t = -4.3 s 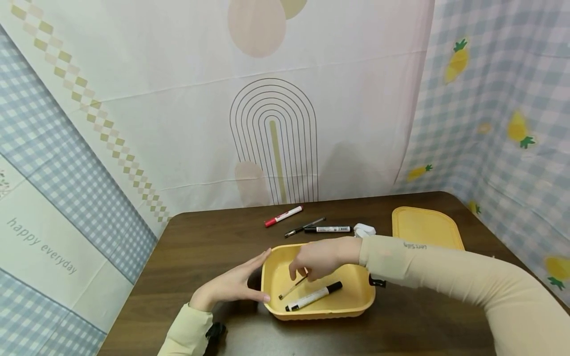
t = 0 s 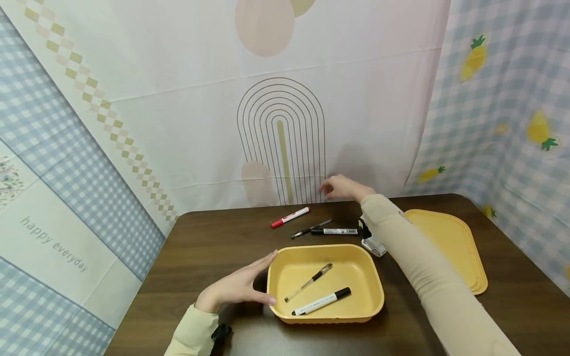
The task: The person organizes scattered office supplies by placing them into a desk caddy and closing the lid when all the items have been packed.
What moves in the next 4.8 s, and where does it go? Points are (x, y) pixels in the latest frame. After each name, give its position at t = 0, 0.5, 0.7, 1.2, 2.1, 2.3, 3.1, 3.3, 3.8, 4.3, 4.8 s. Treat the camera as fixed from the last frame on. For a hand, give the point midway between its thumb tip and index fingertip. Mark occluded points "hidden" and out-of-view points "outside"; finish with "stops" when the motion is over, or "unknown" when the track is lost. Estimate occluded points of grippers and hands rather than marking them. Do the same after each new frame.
right hand: (324, 194) (323, 205) (324, 207) (326, 209) (328, 213) (328, 214) (327, 220) (327, 221) (327, 222) (328, 221) (329, 217)

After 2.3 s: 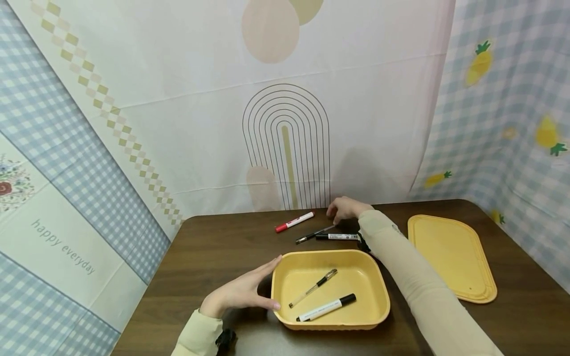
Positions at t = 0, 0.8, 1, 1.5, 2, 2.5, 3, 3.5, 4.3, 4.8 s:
clear gel pen with black grip: (315, 233) (315, 234) (314, 234) (314, 232) (315, 229) (317, 224) (319, 218) (317, 210) (311, 189) (313, 186)
right hand: (333, 219) (331, 224) (331, 226) (332, 227) (333, 226) (333, 222) (337, 217) (335, 207) (331, 189) (334, 186)

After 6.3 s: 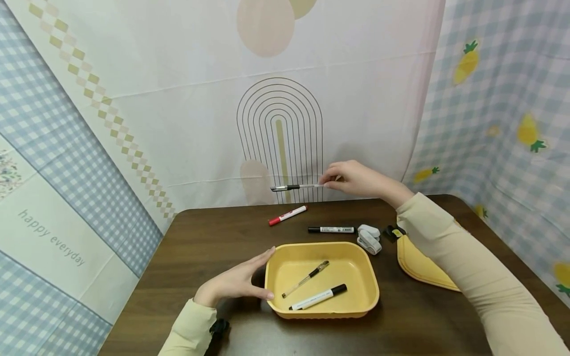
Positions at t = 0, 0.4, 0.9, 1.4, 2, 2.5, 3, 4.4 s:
clear gel pen with black grip: (297, 187) (295, 197) (297, 211) (298, 230) (299, 250) (302, 257) (303, 259) (305, 264)
right hand: (324, 187) (322, 195) (325, 207) (326, 223) (325, 240) (325, 248) (324, 251) (331, 250)

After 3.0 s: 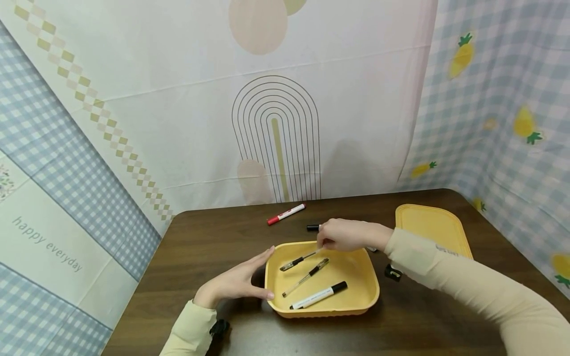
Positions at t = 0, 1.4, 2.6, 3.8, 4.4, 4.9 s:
clear gel pen with black grip: (302, 258) (304, 263) (308, 261) (312, 264) stops
right hand: (323, 249) (330, 248) (334, 253) (329, 228) (336, 204) (339, 200)

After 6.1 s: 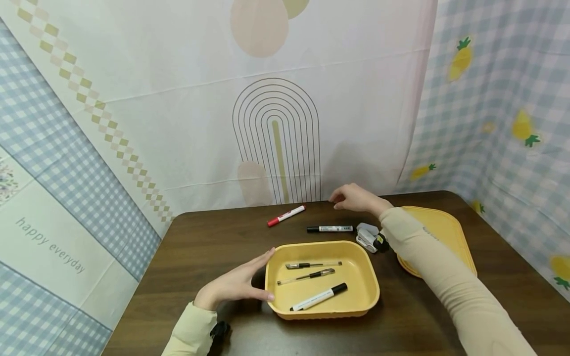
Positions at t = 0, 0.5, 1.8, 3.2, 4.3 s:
right hand: (333, 204) (333, 211) (337, 221) (338, 230) (338, 228)

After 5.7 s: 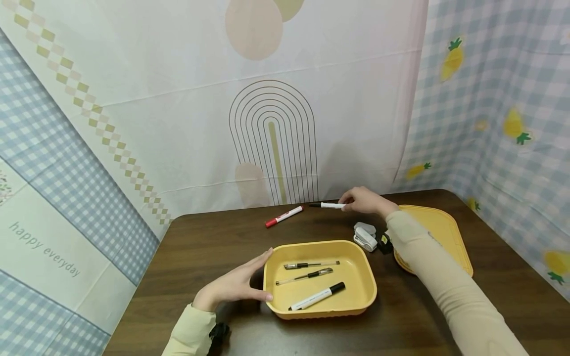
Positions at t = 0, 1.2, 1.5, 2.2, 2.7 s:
white marker with black cap: (330, 205) (339, 181) (342, 175) (349, 167) (346, 165)
right hand: (342, 207) (353, 185) (356, 179) (363, 171) (361, 170)

